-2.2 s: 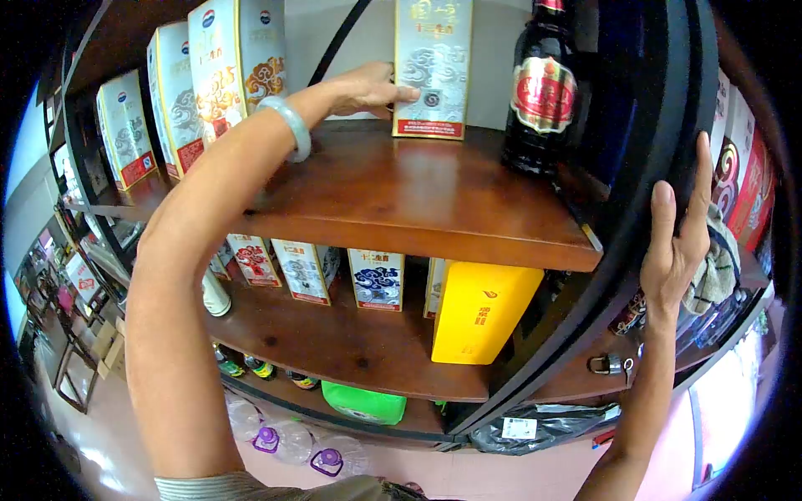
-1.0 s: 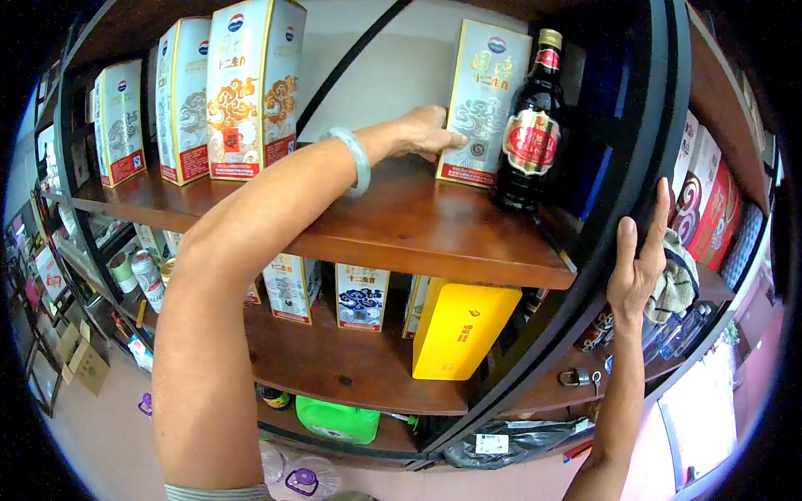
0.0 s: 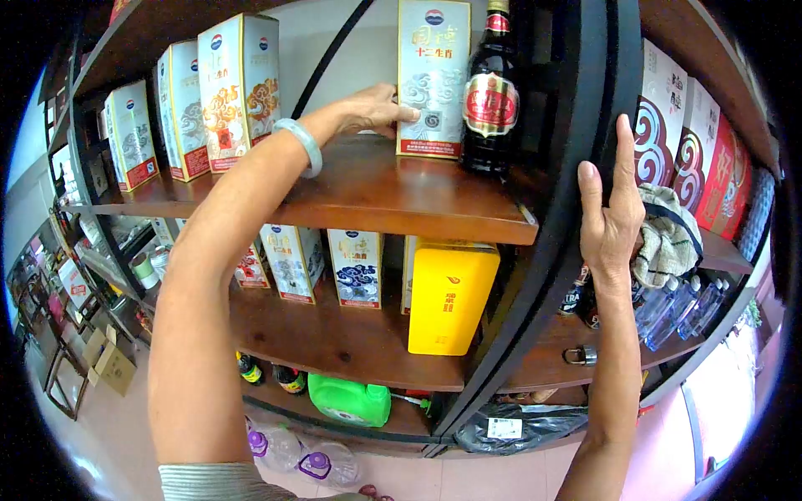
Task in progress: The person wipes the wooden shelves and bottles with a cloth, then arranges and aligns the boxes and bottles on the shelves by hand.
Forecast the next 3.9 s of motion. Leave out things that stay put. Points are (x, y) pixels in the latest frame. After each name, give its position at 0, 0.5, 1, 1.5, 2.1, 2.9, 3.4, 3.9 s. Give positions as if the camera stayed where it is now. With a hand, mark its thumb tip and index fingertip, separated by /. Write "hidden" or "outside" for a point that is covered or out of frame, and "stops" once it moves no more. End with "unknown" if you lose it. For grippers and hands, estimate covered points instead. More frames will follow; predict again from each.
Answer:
white liquor box with orange clouds: (238, 93) (238, 93) (240, 93) (344, 78) (358, 79) stops
left hand: (427, 114)/(420, 107) (251, 102)/(218, 84) (265, 124)/(211, 101) (377, 118)/(308, 83) (392, 119)/(319, 81) (394, 118)/(325, 81) (394, 119)/(327, 78) (277, 106)/(241, 75)

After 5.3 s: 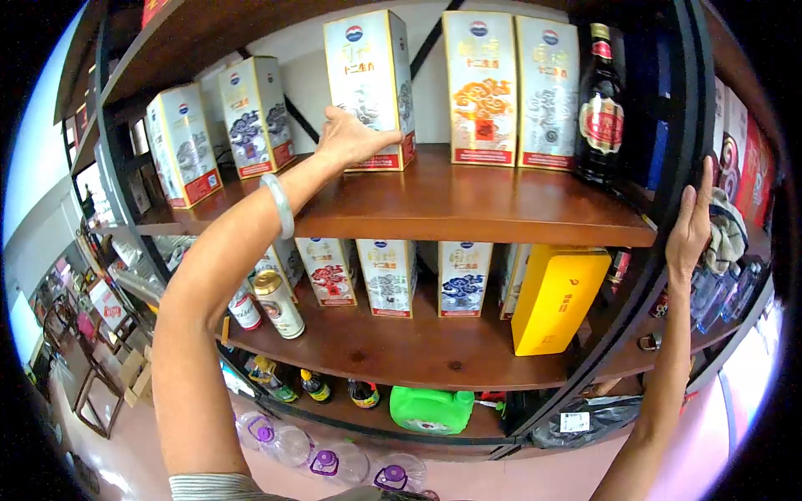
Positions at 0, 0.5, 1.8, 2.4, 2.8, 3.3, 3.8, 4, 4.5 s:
white liquor box with silver clouds and teal emblem: (370, 91) (407, 89) stops
white liquor box with navy clouds: (256, 118) (256, 118) (256, 118) (256, 116) (262, 114) (332, 97) (347, 95) stops
left hand: (399, 138)/(333, 114) (425, 130)/(374, 98) (400, 115)/(347, 88) (281, 153)/(225, 129) (286, 149)/(234, 133) (364, 141)/(301, 112) (382, 141)/(316, 107) stops

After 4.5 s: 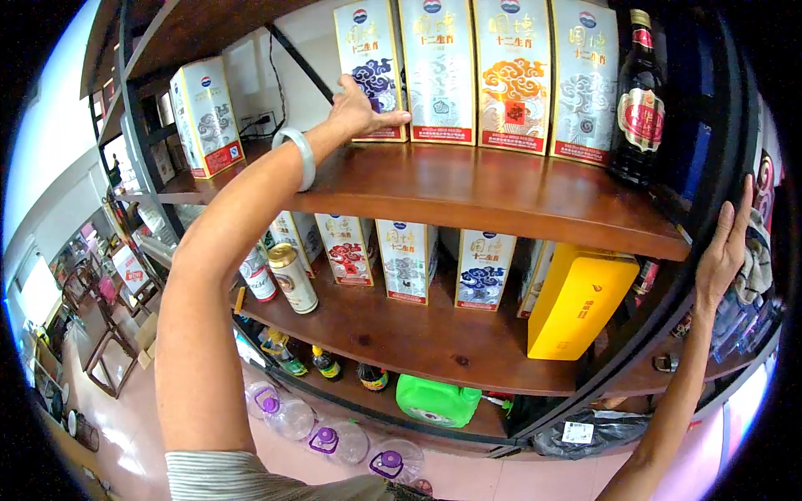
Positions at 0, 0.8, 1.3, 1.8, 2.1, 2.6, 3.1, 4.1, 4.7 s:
white liquor box with silver clouds and black ox: (207, 116) (209, 122) (215, 115) (221, 112) (285, 90) (318, 81) stops
white liquor box with red clouds: (190, 124) (190, 124) (190, 124) (190, 124) (190, 124) (190, 124) (190, 124) (199, 123) (272, 96)
left hand: (405, 122)/(343, 81) (199, 106)/(178, 98) (216, 129)/(172, 111) (217, 133)/(184, 106) (291, 111)/(245, 80) (334, 100)/(287, 68) (347, 100)/(297, 65) (207, 142)/(180, 130) (288, 125)/(244, 98)
right hand: (732, 205)/(749, 175) (728, 208)/(748, 178) (703, 201)/(748, 185) (711, 211)/(742, 195) (712, 211)/(741, 195) (707, 209)/(742, 193) (709, 208)/(742, 193) (719, 218)/(740, 200) (714, 217)/(741, 199)

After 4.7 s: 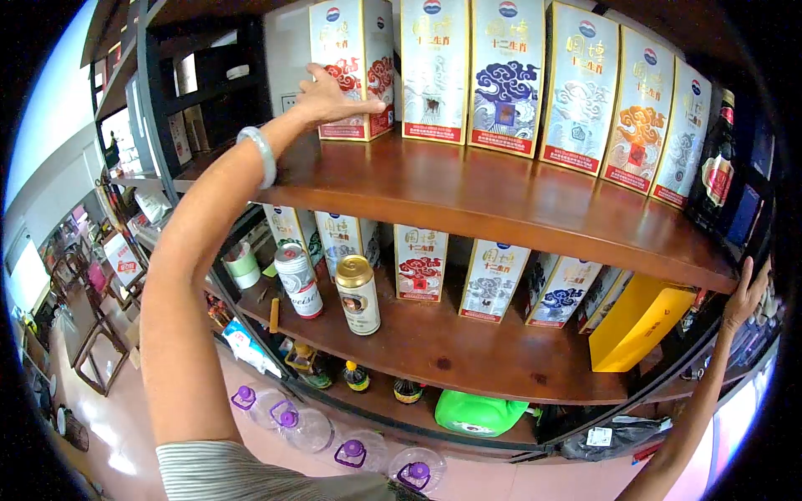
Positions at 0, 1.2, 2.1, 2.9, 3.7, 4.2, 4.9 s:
white liquor box with red clouds: (352, 70) (364, 66) (381, 68) (378, 67) (363, 65) stops
left hand: (377, 110)/(310, 67) (390, 102)/(372, 77) (364, 58)/(356, 87) (340, 50)/(350, 81) (324, 42)/(361, 70) (587, 127)/(560, 122) (590, 143)/(562, 131)
right hand: (752, 262)/(770, 252) (752, 258)/(774, 252) (526, 115)/(547, 111) (542, 120)/(542, 120) (538, 127)/(546, 122) (685, 189)/(690, 188) (685, 190)/(686, 188)

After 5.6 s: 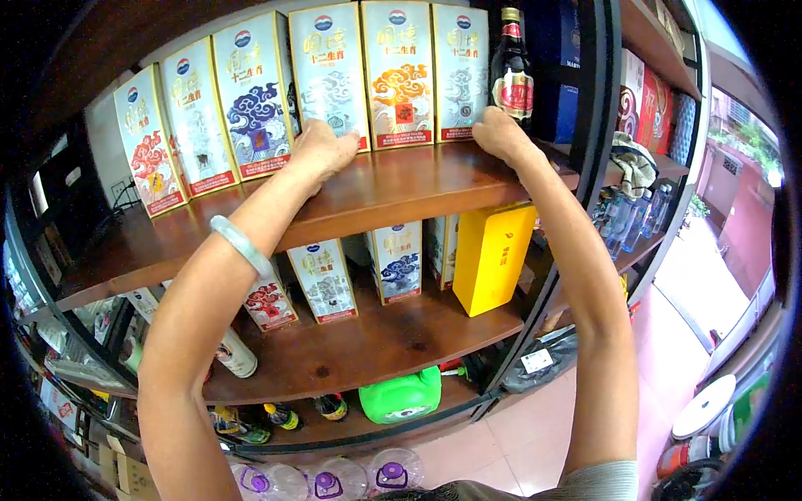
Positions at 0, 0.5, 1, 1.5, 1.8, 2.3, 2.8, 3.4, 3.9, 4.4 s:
white liquor box with navy clouds: (256, 95) (256, 95) (256, 95) (256, 95) (256, 95) (256, 95) (255, 98) (255, 118) (227, 123) (210, 122)
white liquor box with silver clouds and black ox: (199, 116) (199, 116) (199, 116) (199, 116) (199, 116) (199, 116) (199, 120) (202, 149) (174, 155) (164, 154)
white liquor box with red clouds: (150, 142) (150, 142) (150, 142) (150, 142) (150, 142) (150, 142) (152, 145) (160, 183) (133, 181) (127, 179)
dark glass bottle with red label: (511, 84) (511, 84) (511, 84) (530, 87) stops
left hand: (352, 133)/(326, 134) (353, 138)/(331, 142) (351, 139)/(335, 143) (356, 140)/(324, 142) (362, 144)/(331, 152) (159, 157)/(133, 160) (156, 173)/(157, 177) (154, 173)/(153, 185) (126, 183)/(135, 185) (134, 201)/(122, 176)
right hand: (474, 126)/(481, 128) (470, 128)/(476, 128) (470, 137)/(473, 137) (510, 94)/(528, 86) (529, 93)/(553, 80) (339, 152)/(350, 132) (266, 123)/(293, 114) (259, 119)/(287, 121) (235, 128)/(257, 118) (206, 155)/(239, 131)

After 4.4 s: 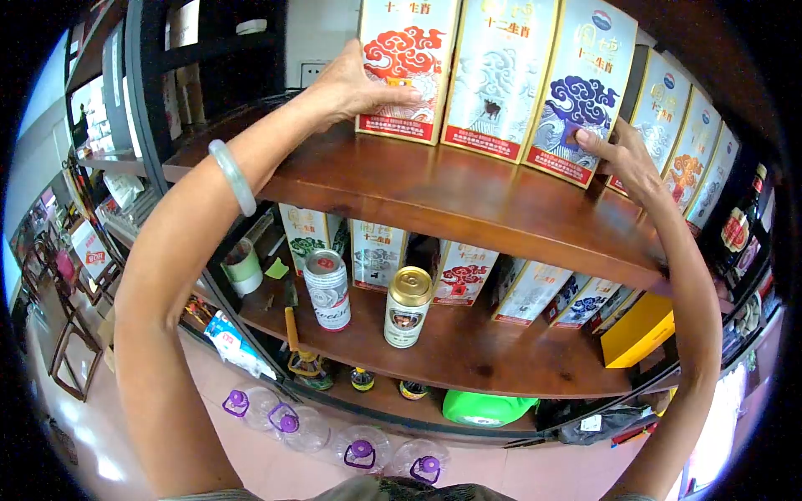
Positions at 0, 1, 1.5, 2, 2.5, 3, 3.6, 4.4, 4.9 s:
white liquor box with grey clouds and round dark emblem: (714, 178) (714, 178) (714, 178) (704, 176) stops
white liquor box with orange clouds: (692, 153) (692, 153) (692, 153) (687, 159) (682, 156) stops
white liquor box with navy clouds: (580, 95) (580, 88) (572, 79) stops
white liquor box with silver clouds and black ox: (495, 78) (500, 58) (495, 52) stops
white liquor box with red clouds: (405, 65) (406, 40) (414, 37) stops
left hand: (421, 101)/(384, 57) (422, 100)/(371, 52) (653, 191)/(631, 153) (644, 184)/(612, 159) (642, 173)/(619, 157) (654, 175)/(612, 112) (649, 169)/(617, 98) (652, 170)/(617, 106) (652, 165)/(606, 111)
right hand: (579, 131)/(582, 120) (573, 142)/(600, 109) (699, 214)/(714, 207) (691, 213)/(694, 206) (690, 204)/(700, 204) (692, 200)/(703, 208) (719, 147)/(729, 120) (715, 121)/(723, 114) (706, 147)/(736, 147)

